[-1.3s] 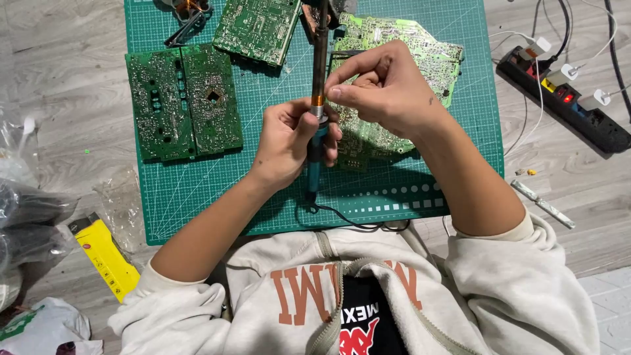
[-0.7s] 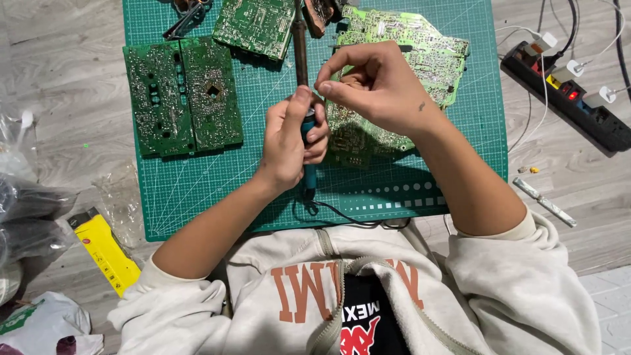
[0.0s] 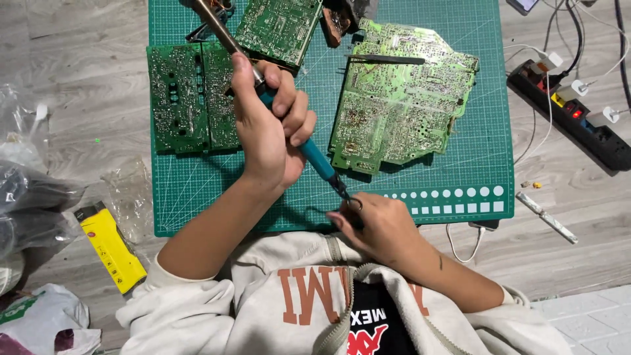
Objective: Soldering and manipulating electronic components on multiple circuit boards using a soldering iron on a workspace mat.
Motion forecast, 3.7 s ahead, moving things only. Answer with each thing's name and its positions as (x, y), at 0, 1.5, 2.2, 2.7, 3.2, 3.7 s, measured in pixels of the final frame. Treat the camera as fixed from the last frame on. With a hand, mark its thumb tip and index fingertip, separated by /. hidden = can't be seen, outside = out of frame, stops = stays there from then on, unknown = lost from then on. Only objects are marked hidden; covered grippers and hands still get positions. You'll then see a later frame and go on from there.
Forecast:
teal-handled soldering iron: (264, 91) (266, 76) (309, 101) (304, 87) (235, 57) (215, 37)
left hand: (233, 63)/(272, 86) (232, 38)/(273, 63) (291, 60)/(319, 97) (277, 51)/(314, 80) (196, 20)/(240, 43) (182, 3)/(214, 21)
right hand: (333, 215)/(348, 216) (354, 234)/(344, 214) (357, 194)/(350, 191) (342, 223)/(332, 210) (416, 213)/(409, 205) (581, 301)/(571, 292)

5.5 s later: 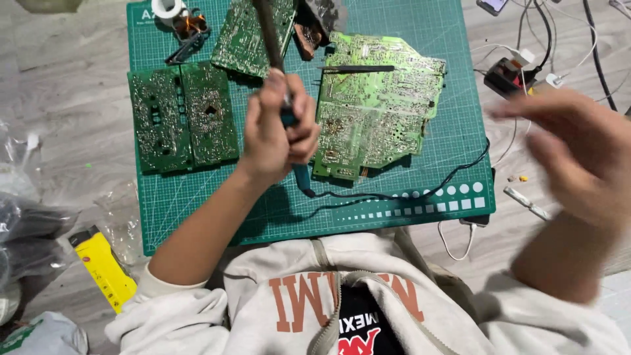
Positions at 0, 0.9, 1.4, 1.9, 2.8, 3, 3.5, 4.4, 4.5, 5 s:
teal-handled soldering iron: (287, 110) (304, 137) (309, 137) (315, 126) (305, 127) (304, 129) (301, 130) (309, 123) (307, 125) (302, 132)
thin copper wire: hidden (307, 123) (313, 118) (319, 109) (310, 108) (308, 111) (302, 111) (313, 105) (310, 108) (304, 117)
left hand: (279, 75)/(295, 116) (285, 109)/(311, 152) (313, 120)/(313, 151) (333, 134)/(329, 113) (302, 106)/(316, 140) (301, 110)/(315, 136) (298, 116)/(318, 129) (311, 115)/(331, 112) (303, 113)/(324, 123) (292, 111)/(310, 144)
right hand: (525, 149)/(514, 122) (317, 120)/(310, 111) (322, 122)/(317, 115) (327, 108)/(322, 100) (317, 106)/(313, 102) (315, 108)/(312, 103) (311, 109)/(305, 102) (323, 101)/(321, 98) (320, 104)/(318, 102) (312, 111)/(308, 101)

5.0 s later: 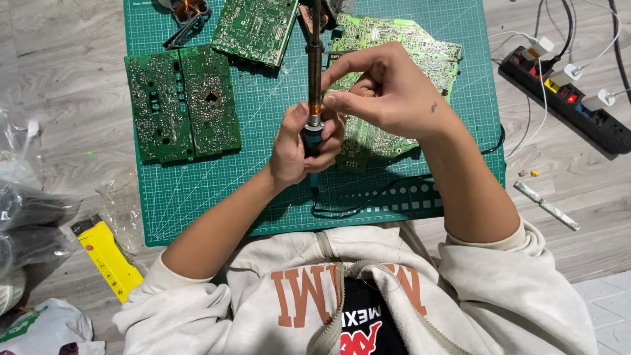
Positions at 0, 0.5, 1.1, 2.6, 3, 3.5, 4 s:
teal-handled soldering iron: (314, 124) (319, 122) (323, 116) (312, 125) (314, 127) (318, 122) (330, 110)
thin copper wire: (317, 108) (322, 105) (327, 98) (315, 107) (318, 106) (322, 105) (336, 92)
left hand: (305, 102)/(323, 138) (342, 135)/(336, 125) (332, 123)/(327, 117) (309, 101)/(317, 147) (315, 103)/(327, 131) (335, 128)/(342, 101) (327, 109)/(340, 108)
right hand: (327, 102)/(322, 91) (333, 100)/(322, 91) (340, 93)/(329, 82) (323, 104)/(315, 95) (322, 103)/(311, 93) (334, 98)/(320, 89) (348, 84)/(339, 72)

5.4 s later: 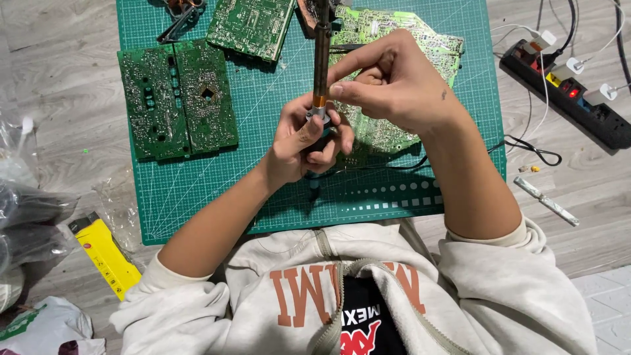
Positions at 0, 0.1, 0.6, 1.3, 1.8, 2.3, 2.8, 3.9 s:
teal-handled soldering iron: (317, 117) (320, 118) (328, 108) (323, 118) (320, 120) (325, 114) (330, 110) outside
thin copper wire: (321, 101) (324, 100) (330, 89) (326, 100) (321, 103) (328, 94) (332, 92) hidden
left hand: (318, 120)/(334, 124) (311, 116)/(336, 123) (315, 102)/(346, 97) (317, 95)/(333, 127) (340, 143)/(334, 130) (342, 126)/(343, 109) (328, 108)/(353, 106) outside
right hand: (334, 93)/(329, 89) (336, 92)/(332, 89) (338, 82)/(335, 76) (336, 90)/(334, 89) (333, 94)/(330, 91) (339, 89)/(333, 86) (344, 87)/(339, 81) (349, 188)/(339, 171)

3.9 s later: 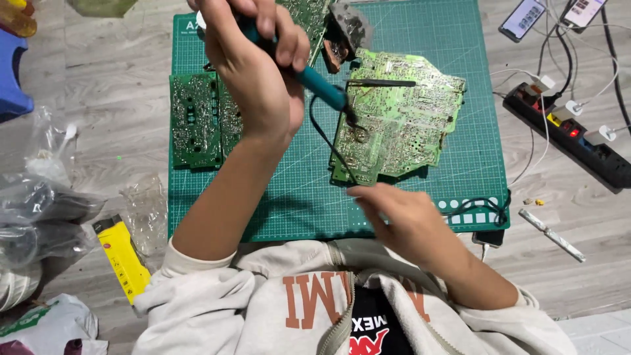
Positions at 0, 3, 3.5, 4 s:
teal-handled soldering iron: (261, 37) (112, 25) (242, 91) (344, 120)
left hand: outside/(256, 19) outside/(93, 3) (247, 59)/(254, 102) (355, 114)/(341, 152)

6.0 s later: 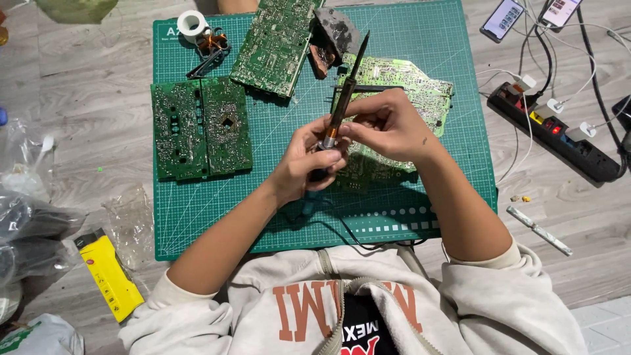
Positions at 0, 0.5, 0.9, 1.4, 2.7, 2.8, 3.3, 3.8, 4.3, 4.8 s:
teal-handled soldering iron: (327, 147) (337, 131) (336, 132) (332, 134) (320, 140) (321, 139) (325, 137) (323, 139) stops
thin copper wire: (333, 132) (343, 116) (341, 118) (336, 119) (325, 123) (326, 125) (330, 121) (329, 123) (326, 127) (325, 128)
left hand: (339, 150)/(344, 136) (332, 125)/(343, 117) (326, 127)/(337, 123) (330, 128)/(343, 130) (331, 131)/(336, 125) (329, 129)/(334, 129) (321, 120)/(332, 130) (317, 117)/(335, 126) (319, 120)/(329, 133) (321, 132)/(332, 132)
right hand: (345, 126)/(330, 115) (348, 109)/(342, 102) (348, 116)/(347, 110) (345, 117)/(343, 114) (335, 120)/(328, 114) (336, 121)/(328, 115) (340, 118)/(336, 113) (338, 120)/(334, 115) (335, 122)/(325, 111) (334, 123)/(324, 114)

